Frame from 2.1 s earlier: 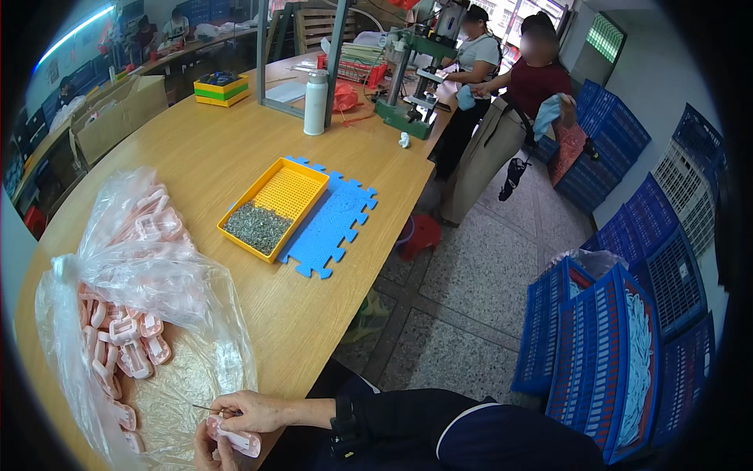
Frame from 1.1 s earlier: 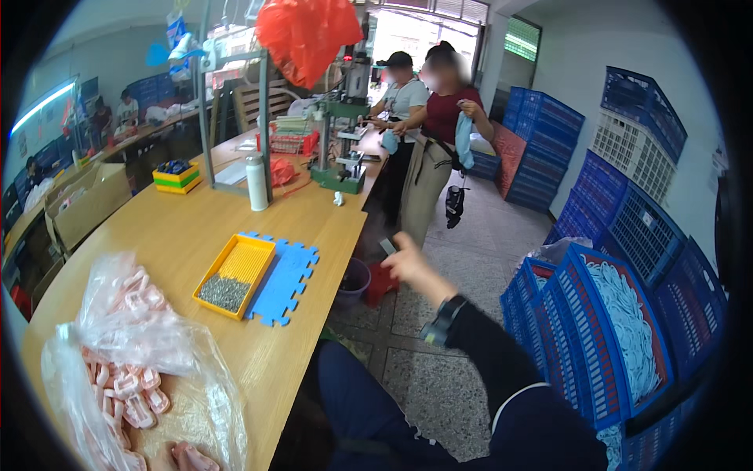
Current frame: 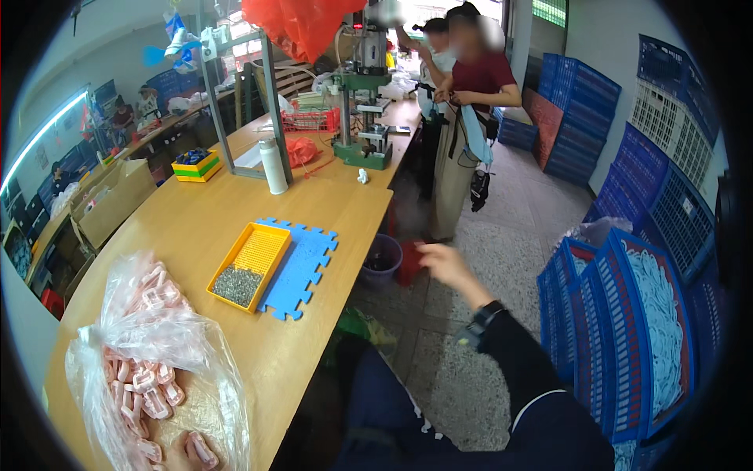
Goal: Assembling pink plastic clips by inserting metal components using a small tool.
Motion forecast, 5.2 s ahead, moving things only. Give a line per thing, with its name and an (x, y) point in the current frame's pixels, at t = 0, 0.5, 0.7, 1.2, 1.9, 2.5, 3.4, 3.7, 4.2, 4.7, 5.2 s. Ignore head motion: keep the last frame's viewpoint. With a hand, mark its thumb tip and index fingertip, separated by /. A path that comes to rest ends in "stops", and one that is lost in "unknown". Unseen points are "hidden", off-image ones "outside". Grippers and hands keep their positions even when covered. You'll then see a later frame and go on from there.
small screwdriver: (393, 251) (240, 359) (262, 335) hidden hidden hidden hidden hidden hidden hidden hidden
bunched light blue cloth: (426, 104) (426, 104) (426, 104) (426, 104) (426, 104) (426, 104) (429, 104) (426, 106) (421, 115) (428, 130) (436, 104)
light blue cloth sleeve: (475, 135) (475, 135) (475, 135) (475, 135) (475, 135) (471, 84) (471, 128) (468, 136) (480, 148) (484, 153) (480, 180)
left hand: (190, 443)/(191, 439) (298, 422)/(287, 398) (300, 417)/(286, 392) (301, 421)/(282, 393) (421, 302)/(408, 311) (437, 108)/(427, 106) (426, 100)/(424, 103) (423, 103)/(421, 104) (418, 114)/(414, 114) (425, 131)/(424, 129) (434, 105)/(429, 104)
right hand: (416, 261)/(410, 254) (255, 358)/(244, 346) (309, 310)/(300, 304) (527, 309)/(530, 312) (508, 215)/(505, 215) (477, 139)/(475, 133) (470, 144)/(469, 142) (468, 144)/(467, 144) (479, 133)/(478, 135) (468, 127)/(465, 125) (456, 111)/(456, 104)

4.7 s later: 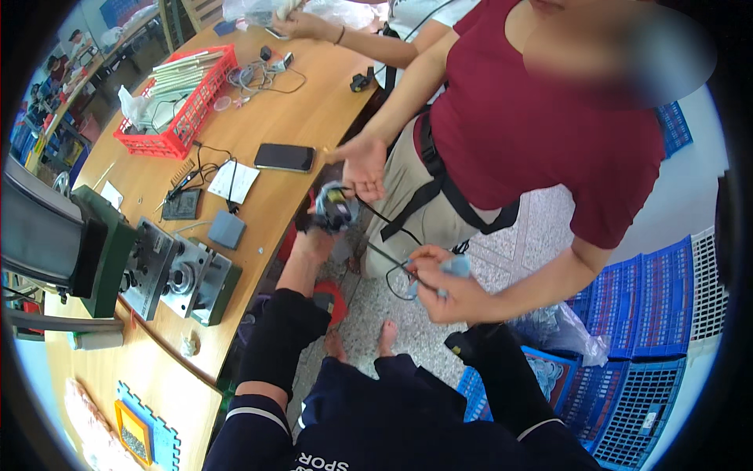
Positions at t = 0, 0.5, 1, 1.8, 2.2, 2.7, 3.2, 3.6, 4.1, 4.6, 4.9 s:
bunched light blue cloth: (334, 207) (357, 168) (454, 222) (556, 178) (528, 104) (546, 82) hidden hidden hidden hidden hidden
light blue cloth sleeve: (449, 271) (424, 292) (424, 292) (424, 292) (424, 292) (424, 292) (348, 263) (435, 278) (517, 252) (534, 264) (534, 264)
black mesh cap with camera: hidden hidden hidden hidden hidden hidden hidden hidden hidden (590, 287) (607, 267)
looped black cable: hidden hidden hidden (545, 218) (545, 218) (545, 218) (545, 218) (503, 242) (457, 272) (541, 227) (541, 235)
left hand: (324, 212)/(328, 201) (343, 181)/(339, 160) (441, 251)/(434, 222) (452, 281)/(444, 264) (360, 352)/(353, 346) (433, 305)/(412, 292) (427, 264)/(425, 259) (470, 275)/(466, 269) (520, 249)/(516, 249) (561, 313)/(550, 297) (606, 309)/(614, 292)
right hand: (426, 247)/(418, 247) (411, 200)/(422, 174) (490, 236)/(476, 225) (558, 185)/(556, 175) (531, 111)/(530, 112) (534, 87)/(533, 84) (487, 207)/(479, 193) (487, 255)/(468, 244) (469, 296)/(465, 285) (599, 258)/(589, 257) (610, 234)/(598, 229)

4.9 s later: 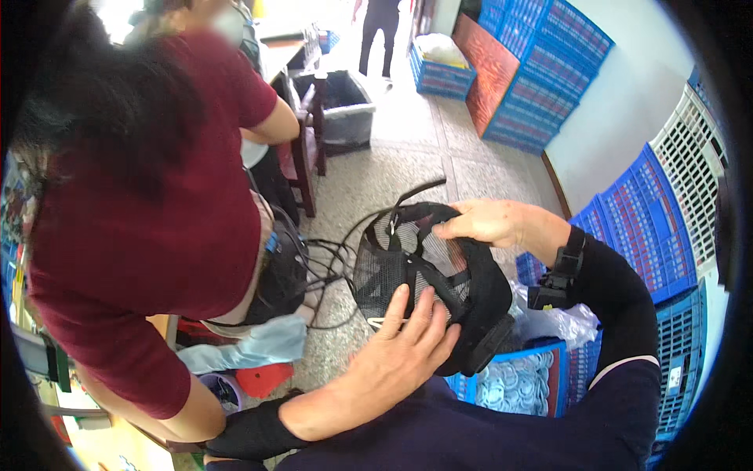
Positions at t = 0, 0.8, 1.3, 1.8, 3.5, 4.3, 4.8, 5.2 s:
black mesh cap with camera: (433, 288) (150, 94) hidden hidden hidden hidden hidden hidden

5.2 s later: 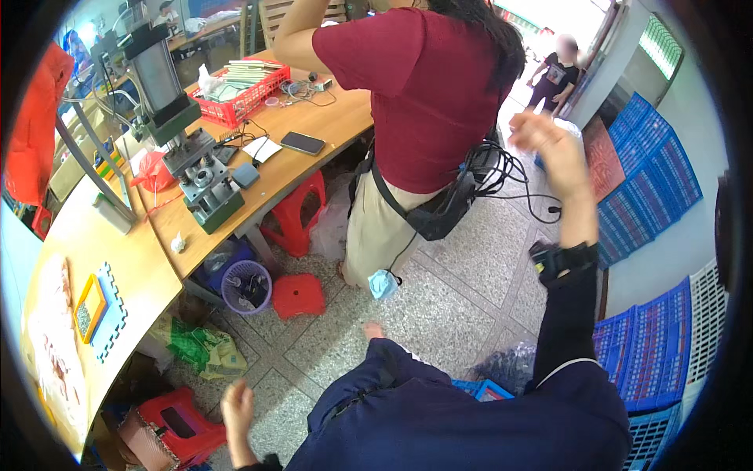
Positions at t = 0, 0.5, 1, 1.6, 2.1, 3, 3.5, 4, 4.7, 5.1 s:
looped black cable: (508, 177) (508, 177) (508, 177) (508, 172) (504, 186) (487, 161) (492, 178) (524, 191) hidden hidden
left hand: (250, 394)/(244, 384) (289, 457)/(290, 456) (272, 414)/(274, 415) (277, 362)/(274, 363) (276, 356)/(273, 353) (306, 354)/(315, 367) (444, 155)/(470, 144) (280, 365)/(284, 372) (255, 411)/(259, 411) (197, 420)/(199, 419)
right hand: (528, 130)/(512, 126) (392, 267)/(401, 255) (406, 257)/(413, 258) (523, 173)/(522, 165) (551, 195)/(545, 188) (531, 102)/(518, 98) (559, 134)/(542, 114) (477, 297)/(481, 296) (369, 277)/(373, 280) (207, 334)/(210, 331)

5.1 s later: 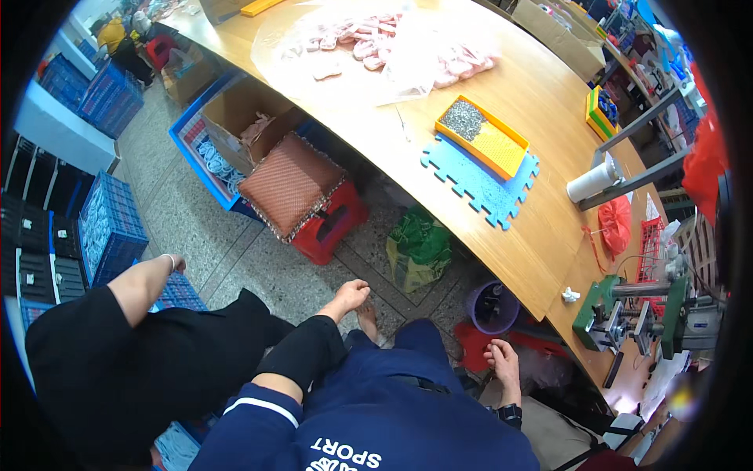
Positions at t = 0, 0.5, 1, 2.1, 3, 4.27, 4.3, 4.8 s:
pink plastic clip: (326, 72) (326, 72) (326, 72) (333, 69) (323, 81) (323, 78) (324, 77) (307, 60)
left hand: (367, 292)/(365, 287) (280, 255)/(283, 256) (331, 92)/(329, 77) (329, 81)/(339, 57) (328, 74)/(333, 74) (325, 69)/(328, 70) (324, 69)/(328, 70) (308, 60)/(315, 56)
right hand: (493, 346)/(492, 342) (489, 276)/(482, 279) (486, 270)/(480, 282) (337, 69)/(349, 64) (334, 73)/(333, 75) (328, 82)/(337, 74) (328, 82)/(337, 74) (303, 65)/(316, 52)

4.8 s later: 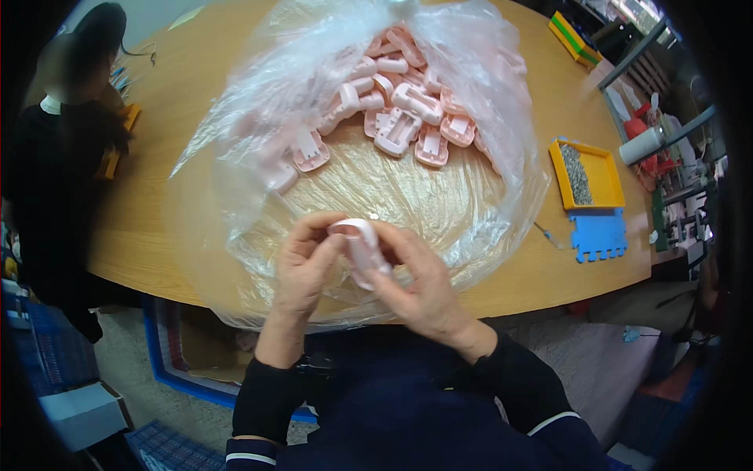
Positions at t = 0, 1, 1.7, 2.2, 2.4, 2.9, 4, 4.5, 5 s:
pink plastic clip: (362, 251) (417, 226) (410, 237) (415, 241) (408, 241) (405, 217) (413, 212) (408, 211) (406, 219)
empty yellow plastic tray: (120, 139) (120, 139) (120, 139) (120, 139) (120, 139) (120, 139) (105, 173) (100, 180) (170, 173)
left hand: (339, 237)/(338, 215) (402, 210)/(402, 193) (400, 215)/(401, 200) (404, 215)/(408, 206) (397, 206)/(403, 201) (193, 222)/(197, 192) (114, 193)/(104, 184) (92, 201)/(95, 191) (173, 225)/(168, 206)
right hand: (373, 273)/(373, 223) (424, 229)/(418, 197) (419, 235)/(413, 206) (421, 228)/(415, 208) (419, 231)/(412, 211) (412, 211)/(406, 192) (422, 222)/(415, 212) (419, 212)/(412, 203) (416, 214)/(409, 203)

